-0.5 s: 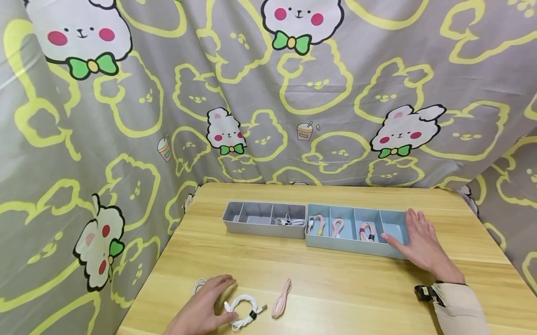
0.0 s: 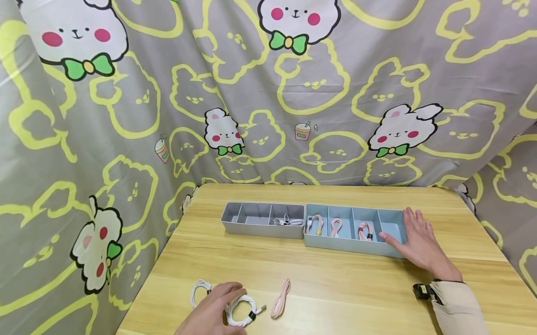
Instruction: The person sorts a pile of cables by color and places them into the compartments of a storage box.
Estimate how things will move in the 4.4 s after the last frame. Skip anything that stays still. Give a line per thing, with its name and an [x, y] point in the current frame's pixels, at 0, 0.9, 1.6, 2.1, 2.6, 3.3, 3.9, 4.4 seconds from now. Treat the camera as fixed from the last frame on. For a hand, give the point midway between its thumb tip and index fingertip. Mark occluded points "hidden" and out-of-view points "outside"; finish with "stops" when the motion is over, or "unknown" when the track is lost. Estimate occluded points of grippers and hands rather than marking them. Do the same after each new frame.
white coiled cable with black strap: [242, 311] [241, 308] [240, 301] [240, 294] [239, 288] [239, 279] [239, 267] [239, 254]
left hand: [246, 312] [245, 311] [244, 304] [242, 297] [240, 290] [239, 281] [240, 268] [240, 255]

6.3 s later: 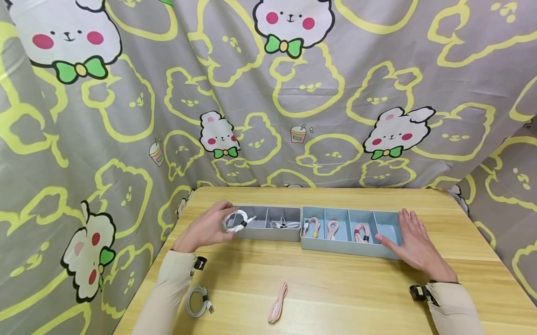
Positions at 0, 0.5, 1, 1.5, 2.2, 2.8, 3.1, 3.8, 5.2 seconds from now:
white coiled cable with black strap: [236, 221] [239, 216] [241, 212] [245, 212] [247, 213] [248, 214] [249, 214] [249, 214] [252, 225]
left hand: [236, 222] [238, 216] [241, 214] [244, 213] [247, 215] [248, 215] [249, 215] [249, 215] [244, 214]

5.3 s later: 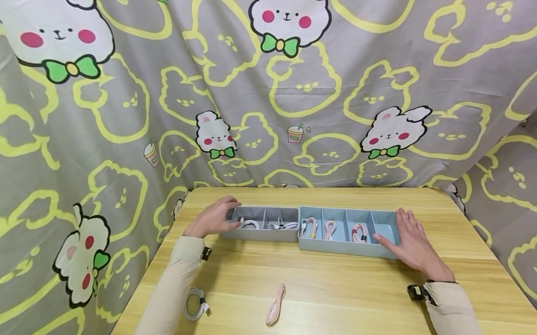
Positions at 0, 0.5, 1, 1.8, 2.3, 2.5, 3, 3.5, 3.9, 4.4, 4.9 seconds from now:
left hand: [240, 216] [233, 218] [227, 224] [214, 237] [207, 248] [205, 255] [205, 268] [204, 282] [204, 293] [203, 299] [199, 305]

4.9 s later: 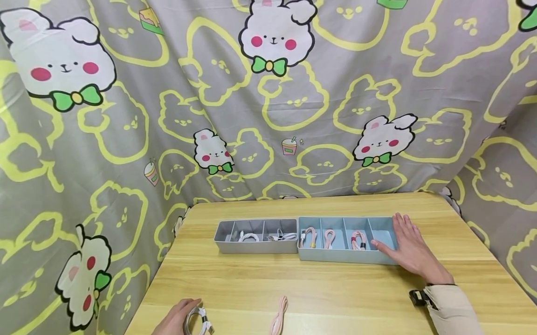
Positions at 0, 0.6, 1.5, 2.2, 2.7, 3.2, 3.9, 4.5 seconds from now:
light gray coiled cable: [196, 321] [197, 320] [198, 311] [201, 304] [203, 299] [203, 293] [203, 284] [203, 274]
left hand: [201, 320] [201, 317] [204, 311] [206, 305] [207, 299] [207, 292] [207, 283] [207, 271]

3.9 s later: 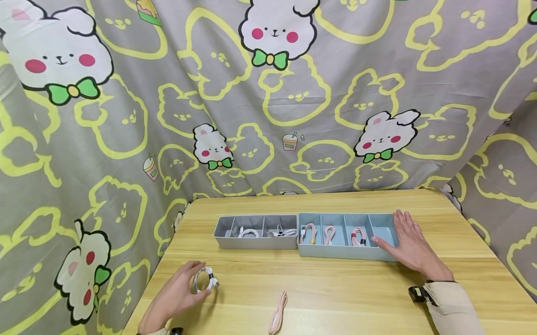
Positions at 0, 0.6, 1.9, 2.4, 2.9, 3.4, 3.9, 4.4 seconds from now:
light gray coiled cable: [203, 280] [203, 270] [205, 247] [203, 240] [204, 235] [206, 231] [209, 228] [210, 226]
left hand: [207, 279] [207, 267] [207, 245] [206, 238] [207, 233] [209, 229] [210, 227] [211, 225]

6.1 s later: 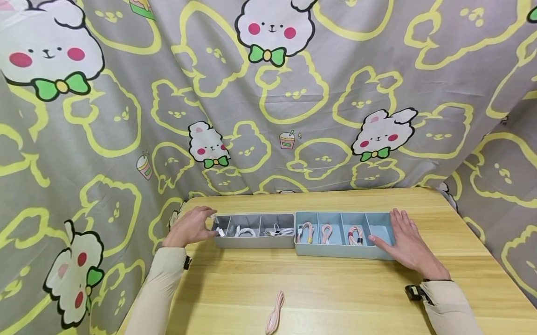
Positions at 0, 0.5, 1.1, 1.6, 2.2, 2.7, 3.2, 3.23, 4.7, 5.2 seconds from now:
left hand: [216, 223] [215, 223] [221, 226] [226, 234] [233, 241] [243, 254] [252, 265] [253, 266] [279, 307] [283, 316]

